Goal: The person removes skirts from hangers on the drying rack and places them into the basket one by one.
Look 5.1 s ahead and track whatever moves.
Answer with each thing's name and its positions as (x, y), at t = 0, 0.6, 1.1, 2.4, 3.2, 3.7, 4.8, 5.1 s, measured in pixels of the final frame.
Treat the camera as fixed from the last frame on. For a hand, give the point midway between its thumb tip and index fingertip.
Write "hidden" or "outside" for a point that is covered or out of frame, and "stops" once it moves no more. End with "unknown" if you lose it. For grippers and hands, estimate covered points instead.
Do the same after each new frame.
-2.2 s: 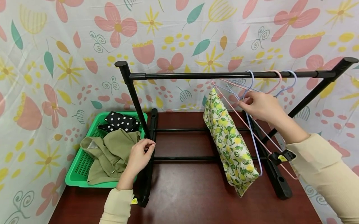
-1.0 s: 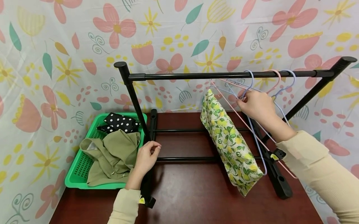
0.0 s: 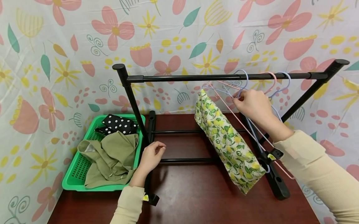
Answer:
lemon-print skirt: (227, 142) (222, 139) (214, 138) (201, 137) (200, 139) (196, 138) (187, 132) (186, 130)
light purple wire hanger: (240, 112) (234, 110) (226, 107) (209, 103) (211, 104) (214, 104) (215, 102) (216, 100)
left hand: (172, 147) (180, 144) (185, 141) (189, 134) (187, 141) (181, 139) (168, 127) (164, 124)
right hand: (245, 102) (239, 101) (231, 100) (206, 93) (212, 97) (220, 100) (220, 97) (219, 94)

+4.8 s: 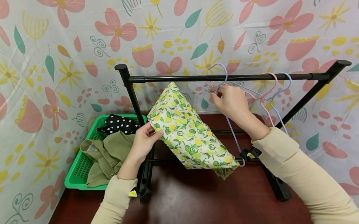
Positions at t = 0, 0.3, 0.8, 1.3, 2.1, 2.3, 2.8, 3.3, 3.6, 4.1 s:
lemon-print skirt: (188, 132) (187, 130) (184, 128) (180, 126) (176, 125) (176, 124) (174, 124) (176, 125) (164, 123) (131, 145)
light purple wire hanger: (216, 102) (217, 101) (217, 101) (218, 101) (218, 101) (218, 101) (218, 101) (224, 102) (224, 103) (228, 105)
left hand: (169, 127) (165, 124) (157, 119) (146, 116) (134, 114) (131, 114) (126, 112) (124, 110) (119, 107) (109, 106)
right hand: (221, 98) (220, 95) (220, 97) (221, 97) (219, 95) (222, 97) (223, 97) (229, 100) (227, 98) (235, 95)

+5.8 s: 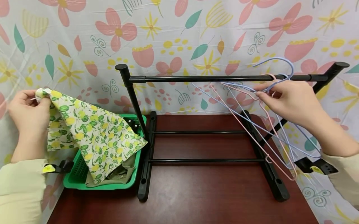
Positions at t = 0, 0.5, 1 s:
lemon-print skirt: (95, 132) (100, 136) (105, 139)
light purple wire hanger: (264, 107) (278, 109) (282, 109)
left hand: (52, 94) (63, 108) (69, 114)
right hand: (265, 96) (279, 96) (292, 98)

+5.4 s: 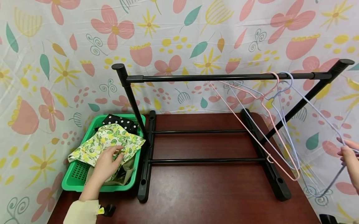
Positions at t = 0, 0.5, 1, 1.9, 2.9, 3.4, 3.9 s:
light purple wire hanger: (328, 129) (316, 124) (309, 121) (298, 114) (289, 109) (285, 110) (284, 111)
left hand: (129, 151) (133, 149) (135, 148) (136, 149) stops
right hand: (347, 142) (335, 132) (326, 123) (309, 109) (295, 100) (291, 102) (287, 103)

